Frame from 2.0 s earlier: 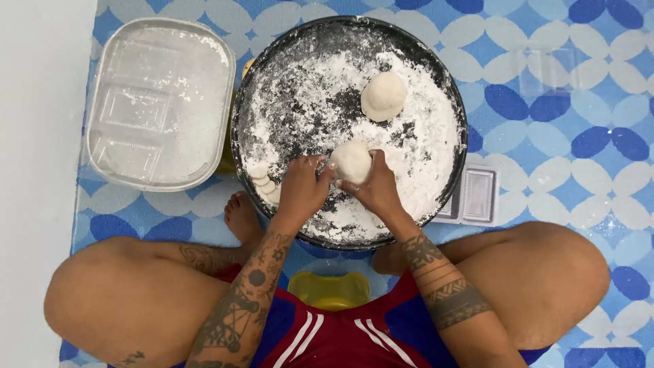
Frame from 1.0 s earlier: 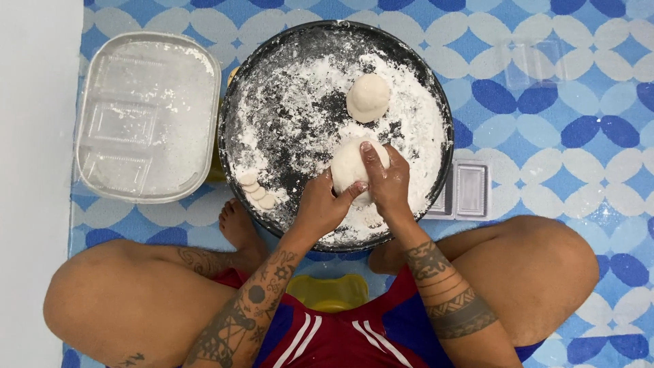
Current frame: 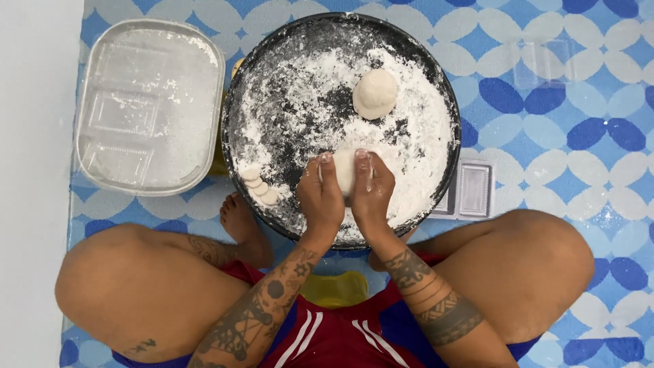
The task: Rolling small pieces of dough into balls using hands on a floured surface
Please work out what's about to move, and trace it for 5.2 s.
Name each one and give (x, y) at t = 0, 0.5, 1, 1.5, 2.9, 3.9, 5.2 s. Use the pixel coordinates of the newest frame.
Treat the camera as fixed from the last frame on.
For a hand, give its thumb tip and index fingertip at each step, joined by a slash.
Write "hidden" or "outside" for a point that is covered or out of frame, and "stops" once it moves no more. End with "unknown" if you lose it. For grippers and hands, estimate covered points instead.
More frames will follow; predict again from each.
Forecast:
large lump of white dough: (345, 171) (349, 179) (354, 168) (365, 164) (351, 171) (357, 180) (353, 186)
left hand: (327, 157)/(338, 169) (338, 143)/(348, 161) (333, 145)/(351, 159) (375, 196)/(354, 165) (344, 167)/(338, 146) (338, 150)/(344, 180) (326, 150)/(353, 180)
right hand: (359, 155)/(344, 171) (357, 154)/(360, 171) (364, 133)/(360, 162) (388, 127)/(387, 157) (376, 143)/(380, 142) (389, 138)/(384, 157) (365, 148)/(358, 166)

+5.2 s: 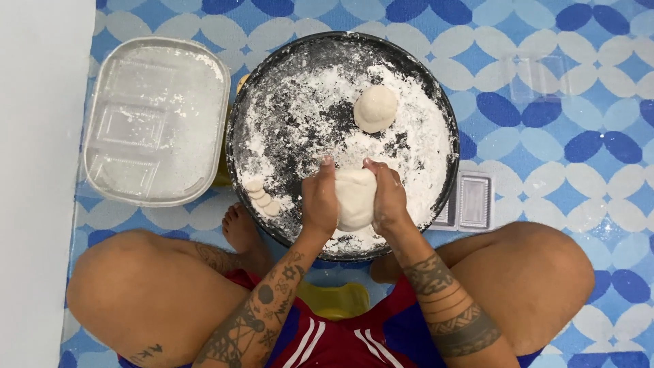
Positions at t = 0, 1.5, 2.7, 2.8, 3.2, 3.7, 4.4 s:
large lump of white dough: (355, 197) (359, 192) (351, 191) (349, 186) (356, 179) (354, 192) (350, 182)
left hand: (328, 162)/(354, 191) (318, 167)/(350, 193) (324, 162)/(343, 174) (323, 164)/(332, 154) (370, 182)/(346, 149) (350, 167)/(350, 169) (311, 165)/(322, 135)
right hand: (366, 160)/(359, 177) (371, 155)/(372, 168) (375, 154)/(355, 155) (354, 168)/(362, 141) (366, 159)/(365, 161) (387, 154)/(363, 173) (342, 174)/(356, 149)

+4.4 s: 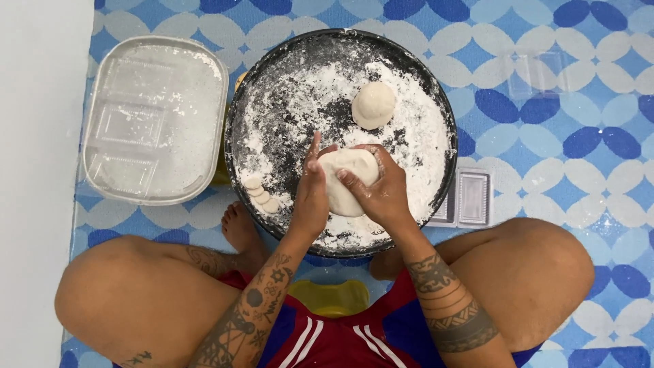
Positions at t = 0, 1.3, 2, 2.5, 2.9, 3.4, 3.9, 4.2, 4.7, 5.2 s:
large lump of white dough: (347, 178) (356, 190) (372, 184) (371, 172) (383, 170) (393, 156) (434, 138) (381, 168) (365, 172) (370, 163)
small piece of white dough: hidden hidden hidden hidden hidden hidden (376, 239) (365, 215) (330, 181) (349, 186)
left hand: (308, 160)/(319, 131) (341, 170)/(346, 171) (360, 193)/(345, 204) (362, 188)/(359, 212) (378, 191)/(375, 213) (380, 189)/(377, 212) (382, 237)/(384, 248) (369, 212)/(353, 201) (331, 185)/(331, 173) (356, 184)/(345, 178)
right hand: (340, 170)/(353, 145) (366, 162)/(369, 170) (399, 146)/(381, 137) (376, 157)/(378, 150) (389, 148)/(393, 135) (401, 135)/(404, 122) (455, 125)/(446, 115) (374, 153)/(402, 142) (375, 156)/(385, 145) (374, 155)/(384, 146)

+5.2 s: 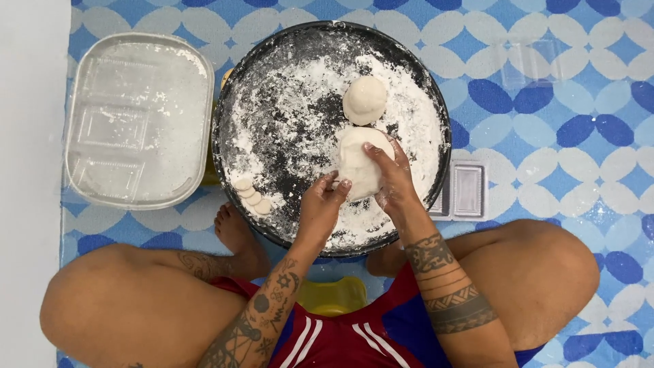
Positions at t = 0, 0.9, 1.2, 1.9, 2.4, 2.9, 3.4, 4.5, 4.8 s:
large lump of white dough: (362, 163) (388, 162) (372, 168) (349, 181) (352, 189) stops
small piece of white dough: (342, 184) (363, 196) (353, 199) (337, 198) (335, 186) (344, 171) (345, 171) (349, 163) (347, 164)
left hand: (349, 182)/(338, 176) (367, 198)/(362, 219) (358, 202)/(345, 226) (342, 205)/(329, 183) (338, 190)/(332, 179) (343, 176)/(338, 161) (340, 170)/(346, 166) (329, 165)/(343, 164) (352, 176)/(338, 157)
right hand: (367, 151)/(377, 142) (390, 137)/(395, 138) (382, 129)/(391, 129) (344, 171)/(363, 151) (353, 157)/(356, 151) (341, 164)/(339, 160) (352, 165)/(347, 166) (358, 154)/(351, 158) (352, 157)/(350, 158)

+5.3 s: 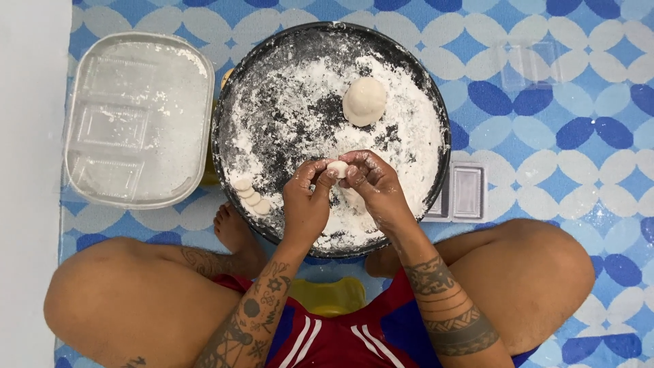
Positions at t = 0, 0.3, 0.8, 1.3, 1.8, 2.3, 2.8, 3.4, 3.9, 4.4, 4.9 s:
small piece of white dough: (338, 169) (342, 168) (342, 173) (340, 166) (338, 170) (412, 165) (401, 177) (409, 167) (348, 188) (334, 178) (338, 171)
left hand: (333, 167)/(333, 162) (339, 168)/(341, 160) (340, 175)/(338, 172) (328, 164)/(333, 164) (335, 171)/(332, 174) (321, 185)/(322, 176) (320, 188)/(320, 179) (322, 188)/(323, 180) (351, 199)/(347, 176) (332, 177)/(329, 170) (341, 176)/(335, 173)
right hand: (349, 166)/(344, 157) (346, 165)/(344, 156) (347, 169)/(343, 165) (340, 167)/(342, 159) (341, 173)/(336, 165) (409, 165)/(413, 160) (397, 186)/(401, 178) (413, 177)/(412, 166) (352, 187)/(347, 179) (340, 184)/(338, 171) (341, 165)/(336, 164)

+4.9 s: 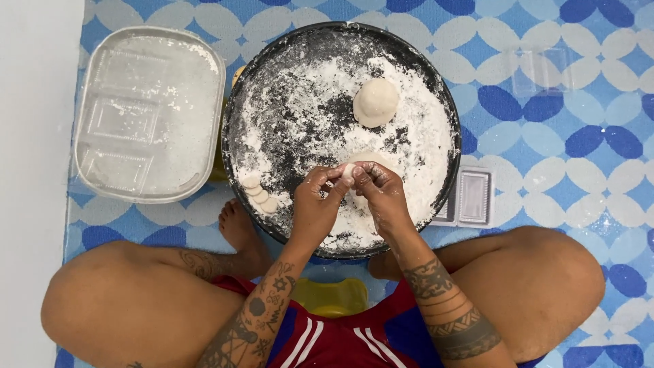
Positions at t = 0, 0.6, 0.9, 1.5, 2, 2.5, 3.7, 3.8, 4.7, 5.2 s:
small piece of white dough: (348, 172) (342, 170) (351, 169) (348, 173) (340, 169) (339, 175) (341, 172) (343, 171) (346, 173) (337, 180)
left hand: (352, 177)/(345, 174) (340, 174)/(335, 164) (343, 174)/(343, 164) (349, 178)/(342, 175) (334, 174)/(333, 168) (333, 174)/(336, 174) (338, 174)/(335, 168) (341, 173)/(339, 170) (344, 174)/(343, 172) (331, 184)/(329, 178)
right hand: (351, 166)/(346, 165) (339, 180)/(344, 164) (352, 170)/(348, 163) (353, 168)/(350, 175) (348, 172)/(343, 167) (340, 177)/(339, 173) (341, 181)/(349, 161) (346, 178)/(350, 158) (351, 170)/(347, 165) (342, 177)/(338, 170)

